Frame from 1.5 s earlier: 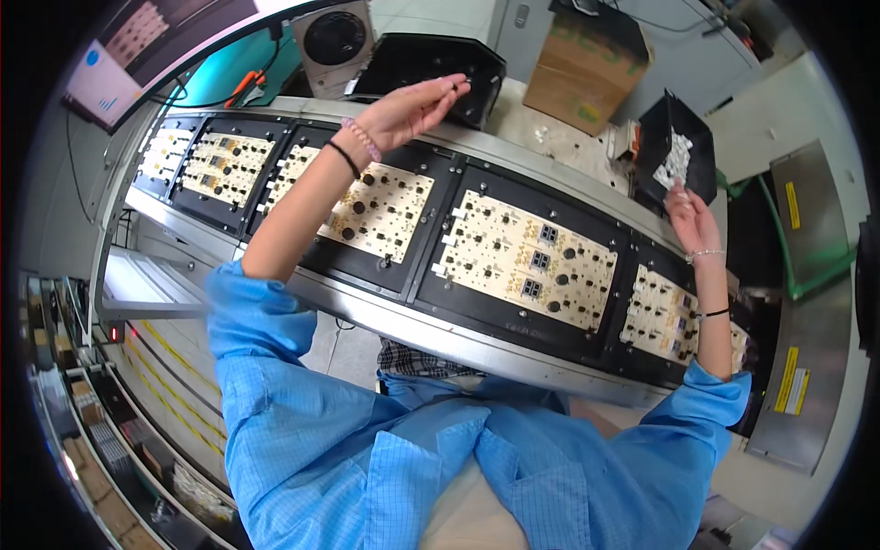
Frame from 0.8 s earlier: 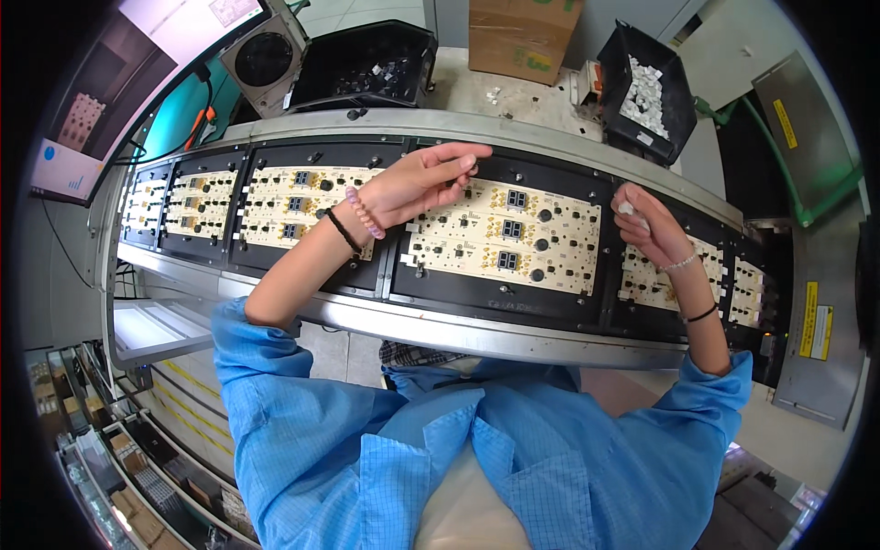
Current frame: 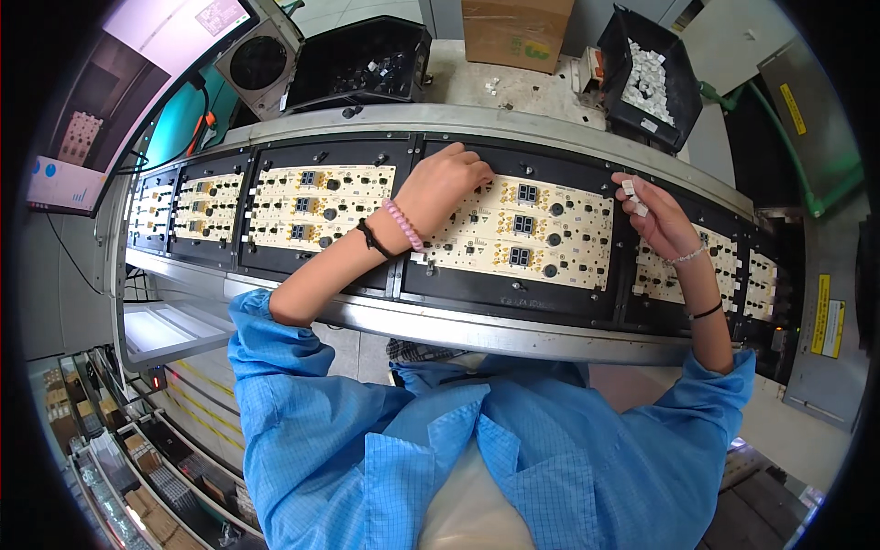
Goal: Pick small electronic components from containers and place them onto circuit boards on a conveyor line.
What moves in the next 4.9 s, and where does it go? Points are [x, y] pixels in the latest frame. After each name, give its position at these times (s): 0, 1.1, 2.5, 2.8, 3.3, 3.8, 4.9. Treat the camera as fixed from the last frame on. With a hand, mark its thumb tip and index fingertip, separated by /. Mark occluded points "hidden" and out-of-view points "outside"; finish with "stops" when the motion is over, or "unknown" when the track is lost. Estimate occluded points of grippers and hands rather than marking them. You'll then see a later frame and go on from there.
first handful of white connectors: [634, 198] hidden [631, 229] [639, 231] [652, 233] [664, 236] [646, 218]
first handful of small black components: [488, 181] [453, 184] [447, 193] [447, 183] [455, 241] hidden hidden
left hand: [478, 181]/[480, 177] [445, 180]/[460, 178] [442, 196]/[456, 180] [433, 196]/[446, 174] [448, 238]/[455, 229] [468, 247]/[477, 235] [474, 244]/[472, 237]
right hand: [637, 179]/[616, 177] [613, 252]/[613, 219] [638, 231]/[623, 224] [618, 255]/[626, 245] [611, 255]/[620, 247] [670, 221]/[653, 203] [653, 199]/[630, 198]

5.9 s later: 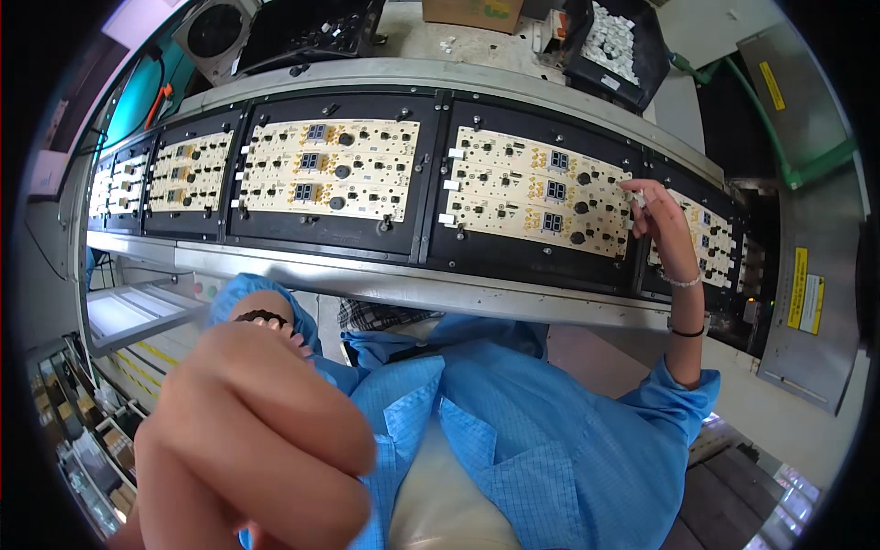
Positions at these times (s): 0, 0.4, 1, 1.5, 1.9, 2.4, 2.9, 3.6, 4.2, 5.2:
first handful of white connectors: [638, 198] [630, 195] [615, 190] [602, 186] [597, 176] [610, 181] [595, 175] [636, 248] hidden hidden
left hand: [296, 521]/[339, 448] [198, 502]/[161, 450] unknown
right hand: [647, 188]/[623, 187] [637, 185]/[612, 184] [624, 180]/[600, 181] [613, 181]/[590, 181] [607, 170]/[582, 171] [619, 170]/[593, 168] [605, 168]/[581, 166] [639, 256]/[647, 249] [633, 262]/[643, 255] [641, 238]/[642, 215]

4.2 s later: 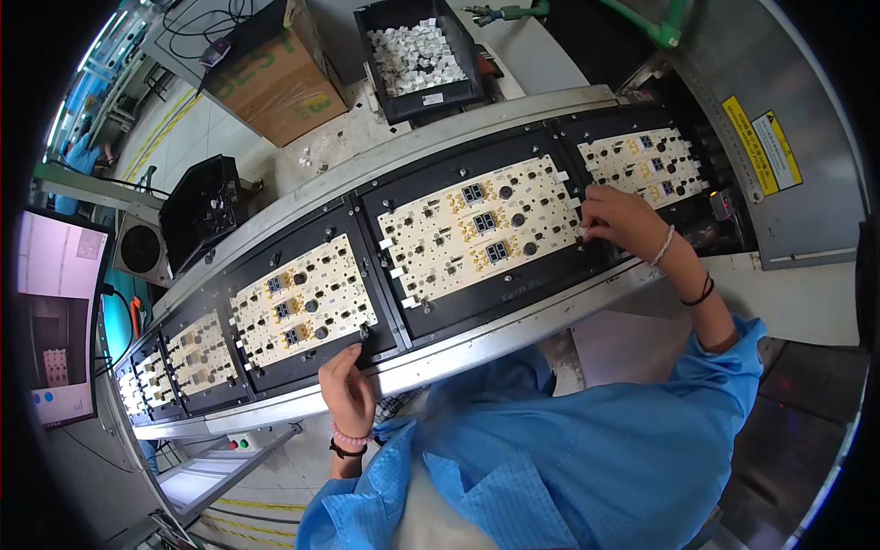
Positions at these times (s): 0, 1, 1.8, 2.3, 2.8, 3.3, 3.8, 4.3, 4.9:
first handful of white connectors: hidden hidden hidden [424, 191] [368, 215] [291, 258] [376, 246] stops
second handful of small black components: hidden hidden hidden hidden hidden [176, 220] [193, 265] [211, 270] [214, 293]
left hand: [349, 371]/[355, 351] [429, 303]/[399, 255] [447, 336]/[413, 283] [217, 211]/[215, 219] [232, 210]/[229, 205] [170, 227]/[177, 218] [185, 273]/[195, 262] [204, 280]/[215, 266] [207, 301]/[214, 287]
right hand: [591, 232]/[594, 220] [582, 208]/[572, 187] [598, 218]/[593, 211] [453, 187]/[443, 170] [373, 219]/[368, 211] [299, 262]/[291, 251] [382, 245]/[376, 234] [378, 249]/[375, 240] [381, 249]/[383, 241]

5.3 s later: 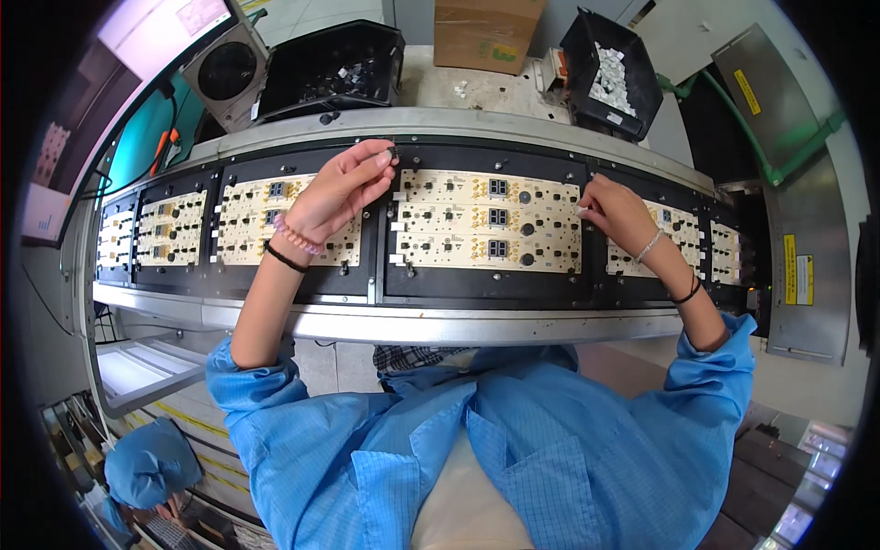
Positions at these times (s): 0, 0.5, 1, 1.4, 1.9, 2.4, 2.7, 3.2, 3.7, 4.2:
second handful of small black components: [392, 153] [383, 148] [380, 156] [438, 185] [455, 175] [441, 170] [433, 167] [418, 161] [456, 168] [476, 189]
second handful of white connectors: hidden hidden hidden hidden hidden hidden [612, 68] [623, 72] [593, 130] [620, 220]
left hand: [378, 155]/[392, 144] [371, 152]/[384, 143] [365, 161]/[379, 152] [427, 187]/[428, 181] [452, 175]/[452, 169] [458, 174]/[458, 168] [454, 177]/[456, 170] [419, 150]/[442, 138] [442, 167]/[464, 161] [466, 191]/[476, 188]
right hand: [585, 210]/[591, 203] [536, 204]/[534, 194] [576, 125]/[568, 111] [585, 90]/[589, 75] [578, 77]/[589, 77] [608, 53]/[606, 64] [620, 55]/[600, 51] [628, 56]/[609, 46] [607, 119]/[581, 116] [597, 226]/[605, 220]

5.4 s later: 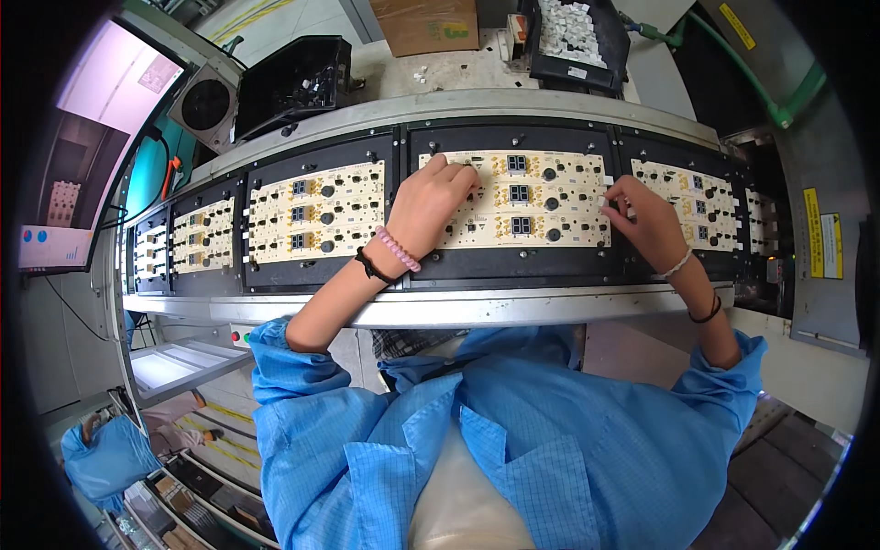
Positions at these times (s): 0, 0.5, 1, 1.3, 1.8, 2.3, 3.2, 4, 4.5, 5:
second handful of small black components: hidden hidden hidden hidden hidden hidden [472, 180] [490, 201] hidden hidden
second handful of white connectors: [627, 209] [645, 211] [644, 202] [644, 196] [643, 187] [642, 157] [627, 183] [639, 192] [639, 203] [615, 202]
left hand: [463, 191]/[469, 186] [464, 190]/[468, 185] [469, 189]/[468, 184] [470, 188]/[470, 185] [468, 184]/[467, 177] [471, 186]/[473, 182] [464, 179]/[481, 167] [480, 212]/[491, 197] [477, 215]/[482, 204] [479, 217]/[482, 198]
right hand: [609, 209]/[614, 198] [627, 212]/[631, 199] [616, 212]/[622, 201] [612, 211]/[616, 200] [623, 196]/[617, 184] [648, 139]/[622, 139] [635, 172]/[613, 162] [650, 179]/[623, 173] [643, 188]/[622, 178] [622, 197]/[601, 178]

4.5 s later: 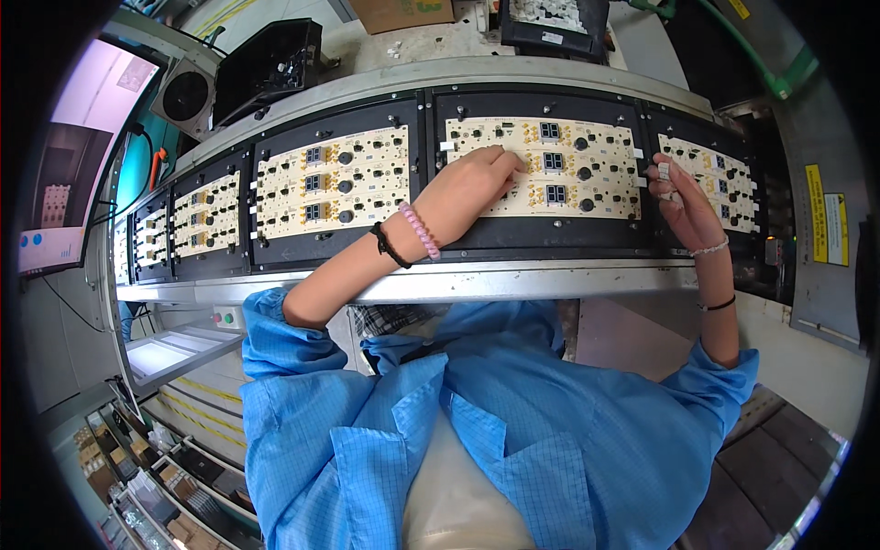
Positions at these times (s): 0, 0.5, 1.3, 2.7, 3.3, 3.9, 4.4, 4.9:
second handful of small black components: hidden hidden hidden [498, 187] [344, 180] [263, 169] hidden hidden
second handful of white connectors: [667, 179] [645, 176] [676, 209] hidden hidden [405, 125] [415, 120] [395, 119]
left hand: [510, 183]/[515, 172] [511, 185]/[515, 166] [510, 187]/[511, 176] [491, 188]/[491, 179] [338, 184]/[335, 174] [258, 171]/[254, 166] [292, 157]/[289, 153] [293, 157]/[292, 152]
right hand: [672, 165]/[651, 154] [654, 172]/[631, 152] [651, 213]/[653, 201] [654, 216]/[658, 206] [672, 131]/[649, 130] [399, 97]/[391, 125] [414, 97]/[402, 123] [393, 114]/[389, 108]

